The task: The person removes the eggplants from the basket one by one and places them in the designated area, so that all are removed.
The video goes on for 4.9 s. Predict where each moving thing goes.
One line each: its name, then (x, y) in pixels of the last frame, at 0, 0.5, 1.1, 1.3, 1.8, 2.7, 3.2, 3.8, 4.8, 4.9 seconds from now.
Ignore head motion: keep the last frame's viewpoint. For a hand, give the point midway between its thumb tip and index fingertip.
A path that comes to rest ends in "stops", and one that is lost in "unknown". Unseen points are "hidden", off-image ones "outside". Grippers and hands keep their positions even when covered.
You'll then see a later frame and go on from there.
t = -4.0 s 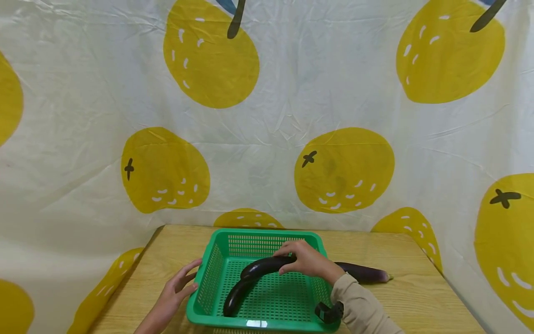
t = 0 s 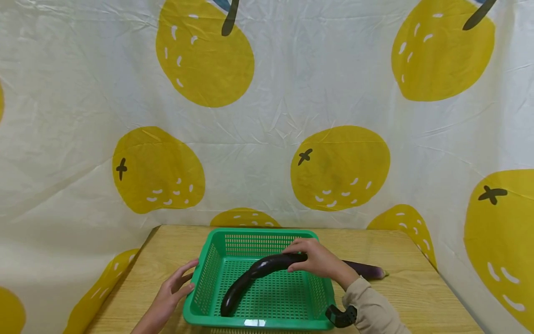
dark purple eggplant: (278, 263) (280, 263) (285, 264) (286, 264) (290, 263) (297, 263) (299, 264) (301, 264) stops
right hand: (289, 265) (291, 265) (295, 265) (297, 265) (300, 266) (308, 266) (310, 267) (312, 267) stops

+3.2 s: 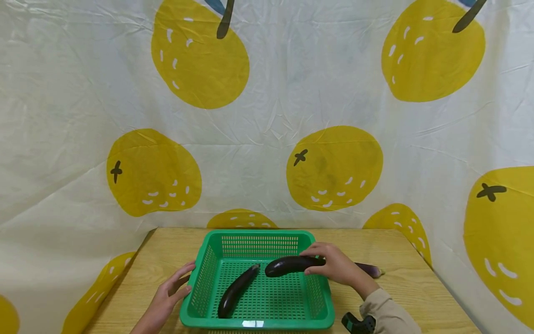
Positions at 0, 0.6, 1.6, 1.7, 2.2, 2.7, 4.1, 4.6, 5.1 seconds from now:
dark purple eggplant: (295, 264) (298, 264) (300, 265) (300, 265) (303, 264) (306, 265) (312, 266) (316, 266) (319, 266)
right hand: (307, 266) (308, 267) (311, 267) (311, 267) (315, 266) (317, 267) (324, 269) (327, 269) (330, 269)

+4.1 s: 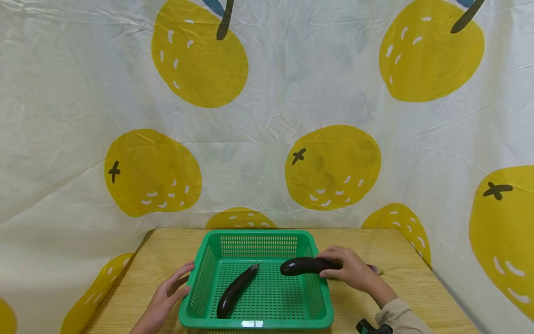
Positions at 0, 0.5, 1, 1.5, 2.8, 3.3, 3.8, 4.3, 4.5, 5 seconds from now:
dark purple eggplant: (311, 265) (315, 265) (318, 265) (319, 265) (323, 265) (325, 265) (329, 265) (332, 266) stops
right hand: (323, 268) (326, 268) (329, 268) (330, 268) (334, 268) (337, 269) (339, 269) (342, 270) stops

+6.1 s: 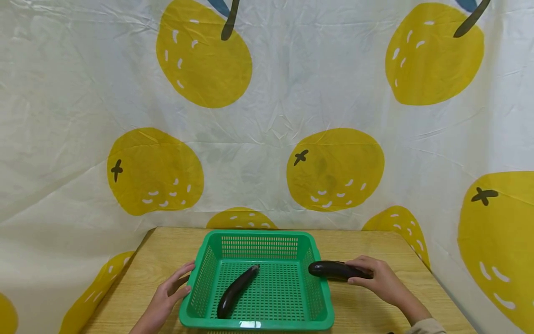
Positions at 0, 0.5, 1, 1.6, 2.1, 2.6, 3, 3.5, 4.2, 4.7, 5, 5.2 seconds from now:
dark purple eggplant: (340, 269) (345, 269) (348, 270) (352, 269) (356, 270) (358, 269) (359, 270) (358, 272) (357, 276) (356, 280) stops
right hand: (352, 274) (356, 272) (359, 273) (363, 274) (367, 273) (370, 273) (370, 275) (369, 277) (369, 281) (368, 284) (367, 285) (366, 288)

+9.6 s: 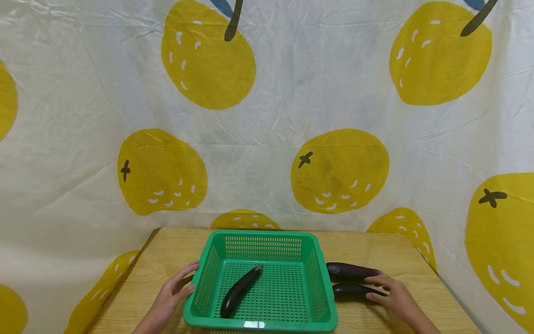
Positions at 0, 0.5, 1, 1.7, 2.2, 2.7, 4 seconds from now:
right hand: (371, 291) (371, 290) (369, 287) (366, 284) (364, 281) (363, 278) (352, 270)

